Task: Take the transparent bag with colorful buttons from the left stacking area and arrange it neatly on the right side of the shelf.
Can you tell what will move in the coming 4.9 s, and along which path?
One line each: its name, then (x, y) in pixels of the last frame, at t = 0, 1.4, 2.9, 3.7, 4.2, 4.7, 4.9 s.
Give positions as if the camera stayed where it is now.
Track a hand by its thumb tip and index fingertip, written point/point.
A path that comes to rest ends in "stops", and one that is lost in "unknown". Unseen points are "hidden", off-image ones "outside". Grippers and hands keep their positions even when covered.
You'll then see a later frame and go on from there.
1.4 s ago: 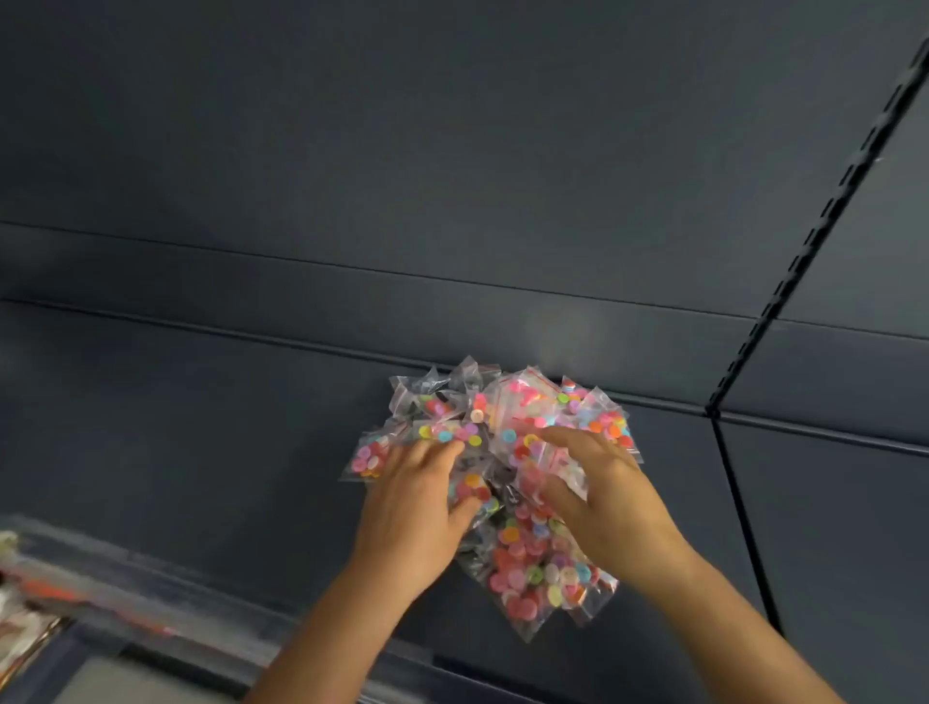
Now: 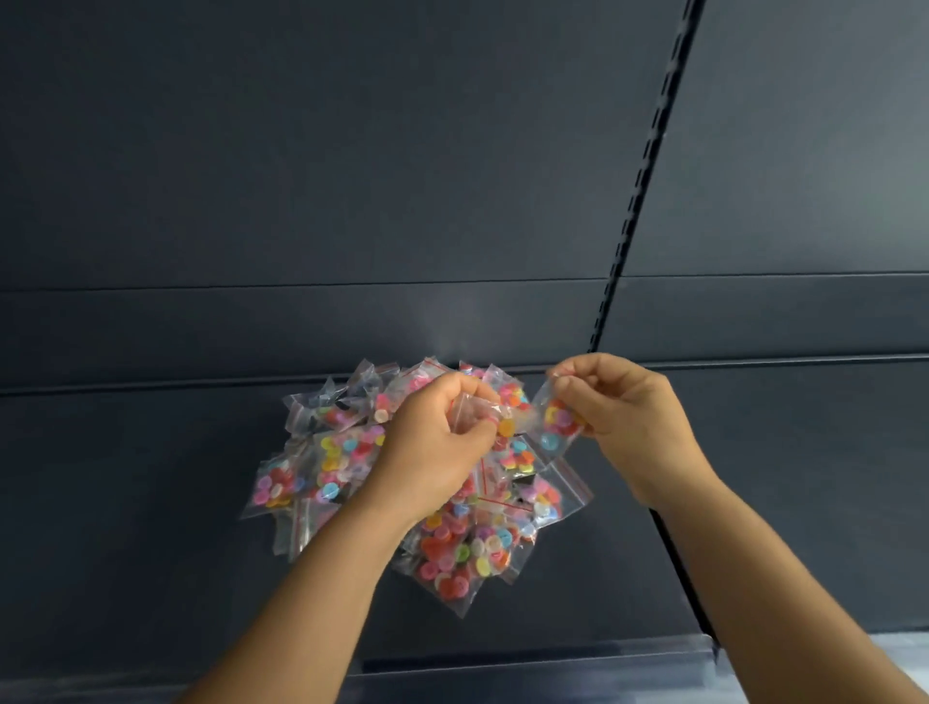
clear bag of colorful buttons: (486, 417) (681, 397) (656, 390) stops
clear bag of colorful buttons: (555, 421) (715, 399) (696, 385) stops
clear bag of colorful buttons: hidden (502, 459) (502, 459) (522, 461) (538, 467) (643, 429) (716, 424)
clear bag of colorful buttons: hidden (532, 501) (532, 501) (542, 503) (589, 492) (699, 430) (774, 421)
left hand: (494, 420)/(501, 401) (700, 409)/(680, 366) (671, 410)/(649, 361) (521, 460)/(509, 455) (541, 475)/(520, 461) (666, 417)/(653, 425) (776, 430)/(743, 412)
right hand: (555, 378)/(548, 383) (724, 407)/(701, 366) (674, 419)/(655, 379) (566, 478)/(562, 481) (601, 469)/(586, 467) (703, 409)/(696, 410) (775, 400)/(768, 402)

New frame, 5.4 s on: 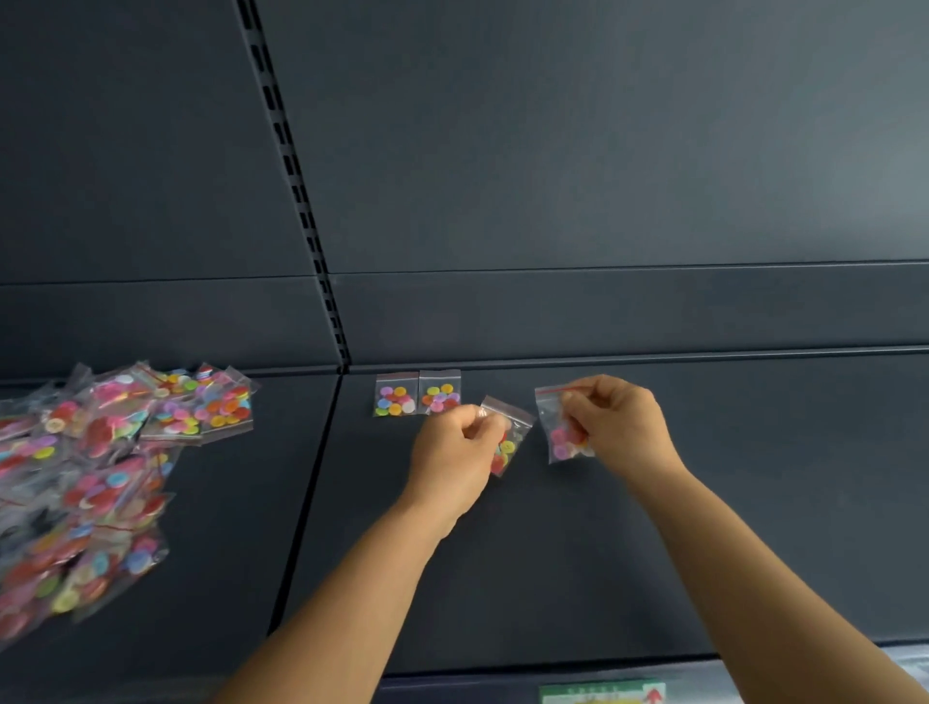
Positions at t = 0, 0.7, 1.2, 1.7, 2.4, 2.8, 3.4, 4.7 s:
clear bag of colorful buttons: (504, 435) (496, 413) (485, 390) stops
clear bag of colorful buttons: (565, 424) (534, 420) (524, 392) stops
clear bag of colorful buttons: hidden hidden hidden hidden hidden hidden (205, 458) (297, 450)
clear bag of colorful buttons: hidden hidden hidden hidden hidden (194, 411) (229, 467) (341, 443)
left hand: (497, 416)/(503, 437) (502, 424)/(511, 400) (476, 438)/(488, 416) (478, 414)/(492, 387) (335, 430)/(320, 366) (182, 447)/(171, 389) (188, 464)/(212, 436) (273, 416)/(284, 424)
right hand: (572, 397)/(561, 399) (535, 421)/(527, 421) (527, 401)/(522, 409) (526, 397)/(524, 409) (364, 439)/(361, 390) (224, 446)/(222, 396) (233, 454)/(239, 449) (347, 422)/(342, 440)

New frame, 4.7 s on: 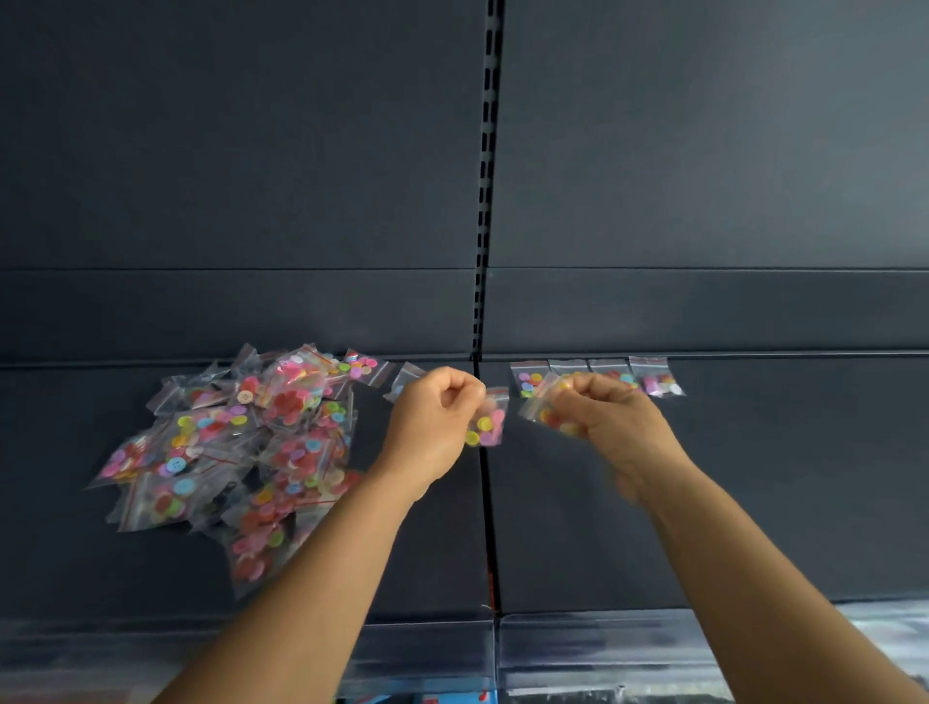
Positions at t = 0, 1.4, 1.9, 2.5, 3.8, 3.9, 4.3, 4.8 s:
clear bag of colorful buttons: (486, 418) (540, 443) (542, 422) (543, 412) (545, 424) stops
clear bag of colorful buttons: (555, 406) (582, 436) (584, 429) (587, 415) stops
clear bag of colorful buttons: hidden hidden hidden hidden (300, 374) (298, 375) (298, 392) (362, 395)
clear bag of colorful buttons: (405, 382) (405, 382) (405, 382) (405, 382) (390, 422) (394, 423) (400, 439) (429, 391)
left hand: (475, 386)/(487, 393) (544, 431)/(542, 400) (561, 451)/(559, 405) (574, 442)/(569, 397) (329, 405)/(298, 390) (330, 389)/(298, 410) (330, 408)/(308, 404) (351, 360)/(357, 359)
right hand: (547, 391)/(555, 404) (583, 451)/(565, 424) (596, 438)/(581, 419) (589, 428)/(574, 406) (385, 421)/(394, 401) (387, 423)/(400, 402) (402, 424)/(401, 423) (440, 368)/(434, 367)

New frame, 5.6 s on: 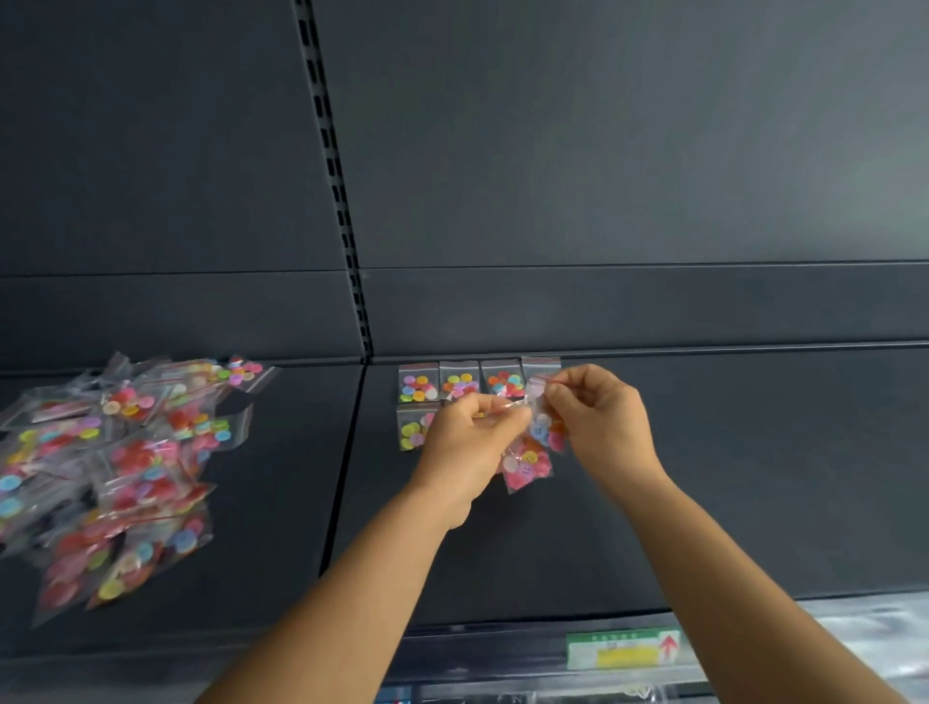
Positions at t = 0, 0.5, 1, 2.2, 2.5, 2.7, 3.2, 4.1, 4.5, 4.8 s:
clear bag of colorful buttons: (524, 457) (537, 457) (531, 479) (516, 430) (519, 435) (506, 431) (508, 425) (511, 427) (508, 428) (522, 428)
clear bag of colorful buttons: (546, 418) (568, 413) (560, 426) (553, 424) (553, 422) hidden hidden hidden hidden (551, 417)
left hand: (525, 408)/(518, 411) (537, 423)/(530, 410) (532, 435)/(523, 414) (516, 438)/(527, 398) (500, 427)/(504, 392) (469, 434)/(481, 400) (478, 400)/(476, 365) (494, 405)/(479, 373) (495, 405)/(482, 373) (535, 441)/(536, 415)
right hand: (554, 387)/(548, 396) (578, 387)/(573, 391) (570, 394)/(563, 401) (560, 429)/(552, 442) (544, 424)/(535, 414) (506, 438)/(509, 452) (522, 422)/(517, 416) (523, 425)/(515, 415) (513, 426)/(509, 433) (547, 428)/(535, 422)

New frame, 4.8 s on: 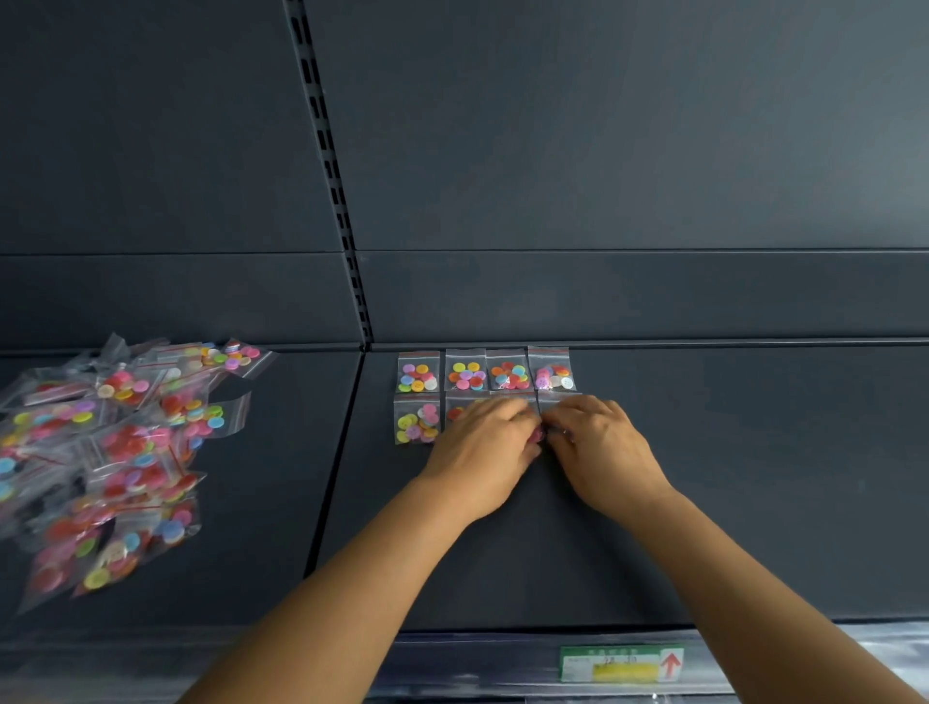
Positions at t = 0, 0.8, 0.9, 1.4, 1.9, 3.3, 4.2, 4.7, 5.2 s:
clear bag of colorful buttons: hidden hidden hidden hidden (124, 438) (415, 491) (411, 484) stops
clear bag of colorful buttons: hidden hidden hidden (159, 402) (174, 390) (460, 489) (453, 491) stops
clear bag of colorful buttons: hidden hidden hidden hidden hidden (215, 418) (215, 418) (215, 418) (212, 438)
left hand: (538, 439)/(541, 410) (290, 435)/(280, 368) (232, 450)/(220, 381) (116, 443)/(106, 397) (109, 432)/(103, 432) (407, 482)/(419, 444) (363, 470)/(356, 406) (132, 458)/(130, 409) (136, 464)/(122, 420)
right hand: (552, 425)/(540, 417) (323, 423)/(318, 370) (268, 432)/(264, 380) (164, 423)/(190, 373) (198, 403)/(201, 382) (458, 480)/(457, 454) (385, 462)/(384, 422) (194, 451)/(193, 410) (205, 433)/(238, 406)

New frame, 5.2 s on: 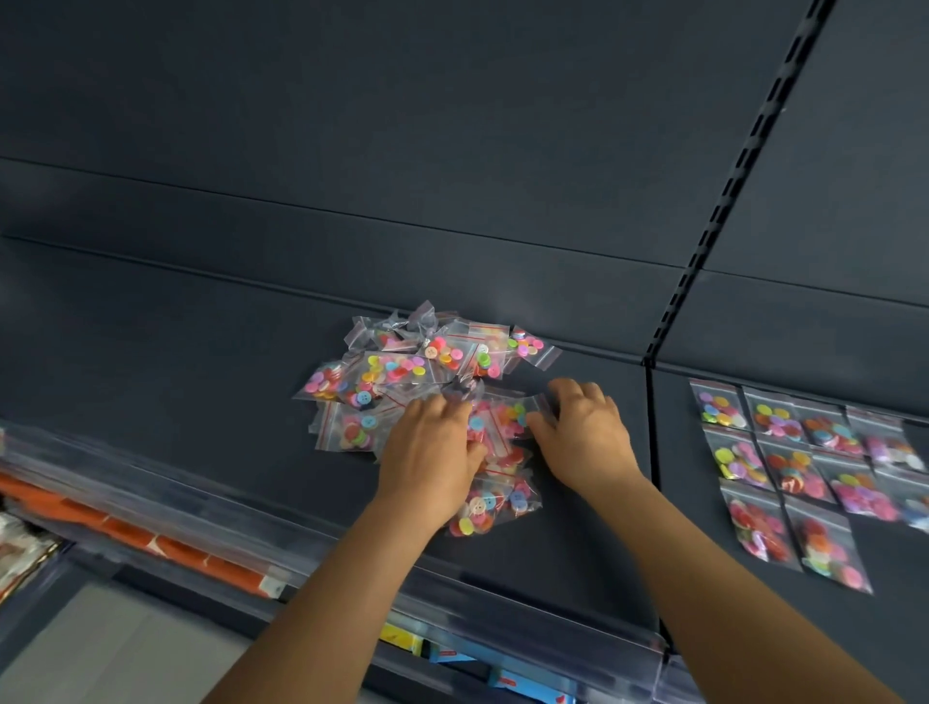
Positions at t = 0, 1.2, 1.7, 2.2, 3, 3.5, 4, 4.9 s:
clear bag of colorful buttons: (829, 547) (829, 547) hidden hidden hidden (835, 520) (831, 545) (831, 545)
clear bag of colorful buttons: (480, 433) (777, 469) outside outside outside outside outside (910, 587)
clear bag of colorful buttons: (518, 417) (783, 463) outside outside outside outside outside outside
clear bag of colorful buttons: hidden hidden hidden hidden (466, 449) (466, 449) (466, 449) (494, 456)
left hand: (488, 428)/(471, 384) (759, 462)/(762, 452) (898, 509)/(903, 527) outside/(910, 483) outside/(920, 527) (860, 560)/(845, 525) (817, 544)/(813, 477) (457, 477)/(470, 454)
right hand: (532, 413)/(550, 393) (797, 443)/(776, 465) outside outside outside (906, 574)/(880, 555) (838, 547)/(826, 484) (524, 495)/(517, 456)

